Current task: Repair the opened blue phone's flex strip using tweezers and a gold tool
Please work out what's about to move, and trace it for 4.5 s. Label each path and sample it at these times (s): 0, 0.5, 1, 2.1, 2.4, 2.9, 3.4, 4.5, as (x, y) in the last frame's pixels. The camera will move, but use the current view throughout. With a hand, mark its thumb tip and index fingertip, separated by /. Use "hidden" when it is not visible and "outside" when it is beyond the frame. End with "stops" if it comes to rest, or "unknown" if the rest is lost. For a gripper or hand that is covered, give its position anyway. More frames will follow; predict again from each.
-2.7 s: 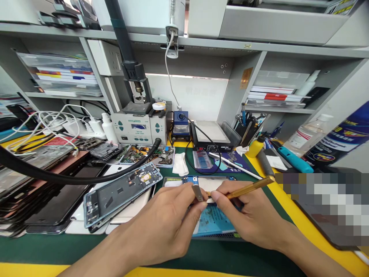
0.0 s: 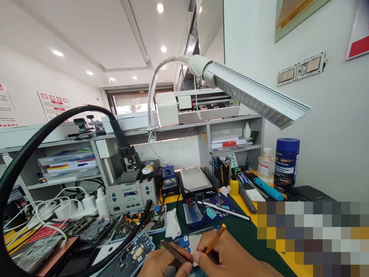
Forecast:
metal tweezers: hidden (173, 258) (170, 264) (169, 269) stops
gold-handled precision tool: (213, 244) (218, 246) (222, 247) (228, 251) stops
right hand: (197, 255)/(205, 266) (200, 261)/(202, 272) (195, 258)/(203, 264) (202, 265)/(204, 268) (200, 263)/(204, 267) stops

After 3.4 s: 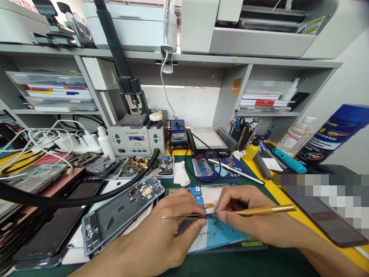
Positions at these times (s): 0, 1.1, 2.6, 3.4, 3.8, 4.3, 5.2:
gold-handled precision tool: (256, 212) (257, 212) (260, 214) (262, 216) stops
left hand: (205, 219)/(212, 223) (205, 222)/(212, 224) (205, 224)/(213, 225) (205, 225)/(212, 222) (206, 226)/(211, 222) (206, 225)/(211, 221) (205, 228)/(211, 223)

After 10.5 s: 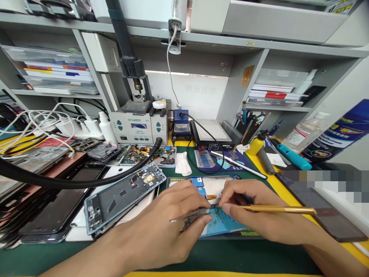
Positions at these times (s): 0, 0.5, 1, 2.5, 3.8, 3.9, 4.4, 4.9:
metal tweezers: (193, 214) (193, 214) (193, 214) (189, 207) (185, 206) (185, 206) (187, 207) (187, 208)
left hand: (208, 217)/(211, 217) (208, 218)/(211, 218) (207, 217)/(210, 216) (207, 213)/(213, 212) (202, 210)/(209, 213) stops

